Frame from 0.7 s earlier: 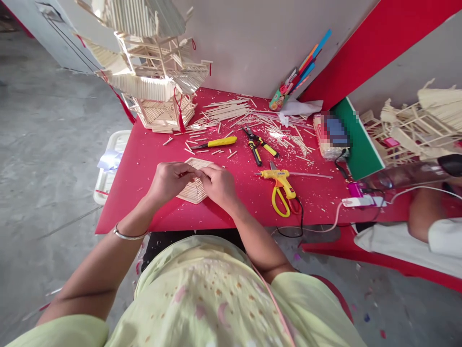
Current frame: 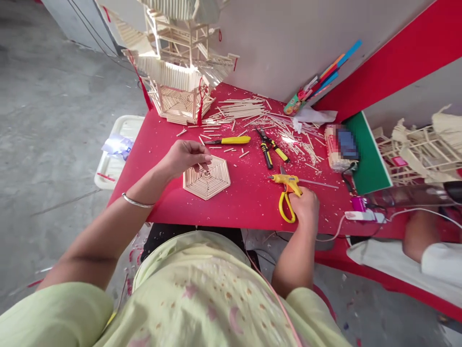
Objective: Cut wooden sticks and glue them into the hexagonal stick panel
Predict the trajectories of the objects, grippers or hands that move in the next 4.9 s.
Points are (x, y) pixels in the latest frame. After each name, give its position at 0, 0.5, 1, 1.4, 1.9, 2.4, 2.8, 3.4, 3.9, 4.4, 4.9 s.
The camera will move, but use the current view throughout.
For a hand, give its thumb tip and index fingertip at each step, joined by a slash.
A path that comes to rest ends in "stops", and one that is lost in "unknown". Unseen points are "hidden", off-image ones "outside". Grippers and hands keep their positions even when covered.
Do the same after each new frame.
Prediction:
yellow hot glue gun: (289, 182) (243, 167) (239, 168) (236, 168) (232, 167) stops
short wooden stick piece: (209, 159) (197, 156) (197, 162) (199, 161) stops
left hand: (216, 159)/(209, 159) (197, 158)/(196, 157) (197, 163)/(197, 163) (200, 163)/(199, 162) stops
right hand: (293, 194)/(294, 190) (241, 183)/(246, 176) (232, 179)/(243, 175) (234, 179)/(241, 174) stops

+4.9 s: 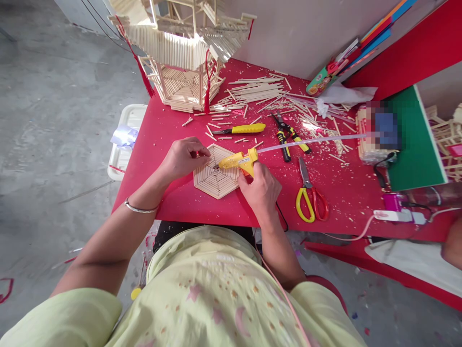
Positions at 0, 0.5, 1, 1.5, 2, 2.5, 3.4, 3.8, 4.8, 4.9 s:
yellow hot glue gun: (243, 162) (268, 165) (253, 160) (245, 161) (244, 162) (245, 161) (270, 167) stops
short wooden stick piece: (209, 154) (212, 159) (209, 156) (209, 156) (210, 156) (209, 155) (213, 158) (213, 159) (215, 164) (214, 164)
left hand: (210, 158)/(209, 157) (213, 162)/(213, 161) (210, 159)/(210, 158) (211, 159)/(211, 158) (211, 159)/(210, 159) (211, 159)/(211, 159) (215, 161)/(211, 158) (210, 162)/(207, 159) (207, 146)/(203, 149) (208, 146)/(202, 150)
right hand: (243, 173)/(250, 166) (260, 174)/(272, 170) (251, 172)/(262, 162) (246, 173)/(254, 163) (246, 173)/(253, 164) (246, 172)/(253, 162) (263, 174)/(279, 167) (219, 162)/(215, 160) (219, 162)/(220, 166) (218, 163)/(218, 167)

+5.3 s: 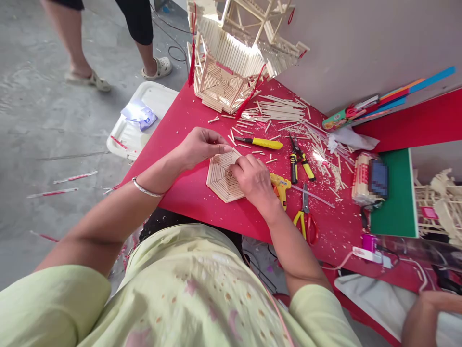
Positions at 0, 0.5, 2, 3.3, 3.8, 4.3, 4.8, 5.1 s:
left hand: (238, 151)/(227, 151) (235, 151)/(227, 151) (216, 145)/(219, 152) (223, 161)/(222, 157) stops
right hand: (235, 168)/(233, 171) (234, 168)/(232, 171) (253, 174)/(247, 169) (232, 172)/(232, 171) stops

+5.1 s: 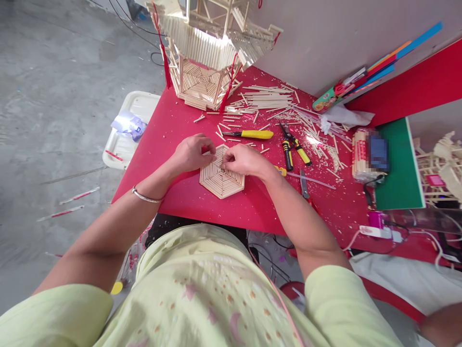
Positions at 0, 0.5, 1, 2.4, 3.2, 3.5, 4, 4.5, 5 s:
left hand: (214, 157)/(212, 154) (214, 157)/(213, 154) (205, 150)/(211, 149) (214, 134)/(208, 140) (209, 132)/(209, 135) (213, 130)/(202, 140) (212, 133)/(207, 139) (211, 138)/(212, 139) (216, 140)/(215, 141)
right hand: (223, 167)/(225, 168) (224, 163)/(225, 165) (247, 184)/(246, 179) (257, 160)/(252, 157) (257, 155)/(253, 153) (256, 159)/(251, 158) (256, 153)/(251, 151) (253, 156)/(249, 155) (249, 156)/(244, 155)

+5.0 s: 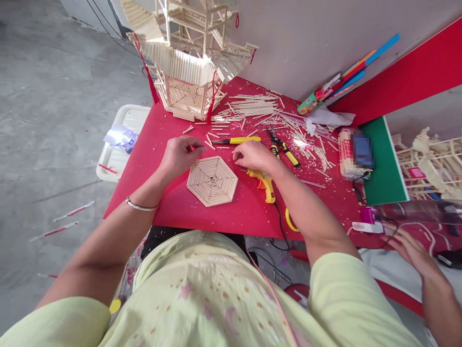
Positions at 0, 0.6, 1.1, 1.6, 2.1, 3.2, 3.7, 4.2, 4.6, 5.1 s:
short wooden stick piece: (235, 161) (211, 151) (220, 165) (223, 171) (221, 172) (215, 177) stops
left hand: (204, 149)/(204, 150) (215, 153)/(208, 162) (224, 171)/(215, 173) (226, 179)/(219, 181) (223, 175)/(219, 176) (209, 175)/(208, 175) (210, 178)/(211, 180) (209, 172)/(209, 173) stops
right hand: (238, 162)/(234, 162) (213, 153)/(206, 146) (221, 168)/(214, 166) (224, 178)/(219, 166) (223, 173)/(219, 172) (220, 182)/(217, 180) (224, 178)/(218, 178) (221, 177)/(218, 177) stops

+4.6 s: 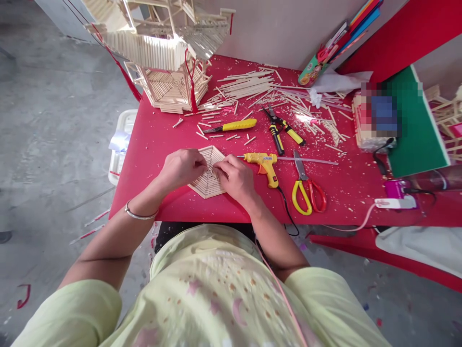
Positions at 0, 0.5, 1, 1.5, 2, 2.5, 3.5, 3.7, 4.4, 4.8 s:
scissors with yellow and red handles: (305, 184) (305, 184) (305, 184) (305, 184) (305, 184) (305, 184) (299, 178) (298, 180) (299, 200) (224, 188)
short wooden stick piece: (209, 167) (210, 167) (210, 167) (207, 166) (209, 167) (207, 168) (225, 174) (232, 175) (216, 167) (193, 170)
left hand: (202, 166)/(204, 167) (205, 167)/(204, 168) (204, 167)/(203, 168) (202, 166)/(201, 167) (204, 167)/(203, 168) (203, 168)/(202, 168) (230, 173)/(221, 170) (236, 174)/(226, 169) (218, 168)/(207, 159) (201, 172)/(192, 163)
right hand: (215, 168)/(213, 168) (213, 169)/(212, 169) (219, 173)/(216, 174) (225, 183)/(217, 183) (224, 184)/(217, 183) (224, 184)/(215, 182) (302, 190)/(304, 180) (308, 196)/(313, 184) (278, 212)/(295, 184) (213, 197)/(223, 169)

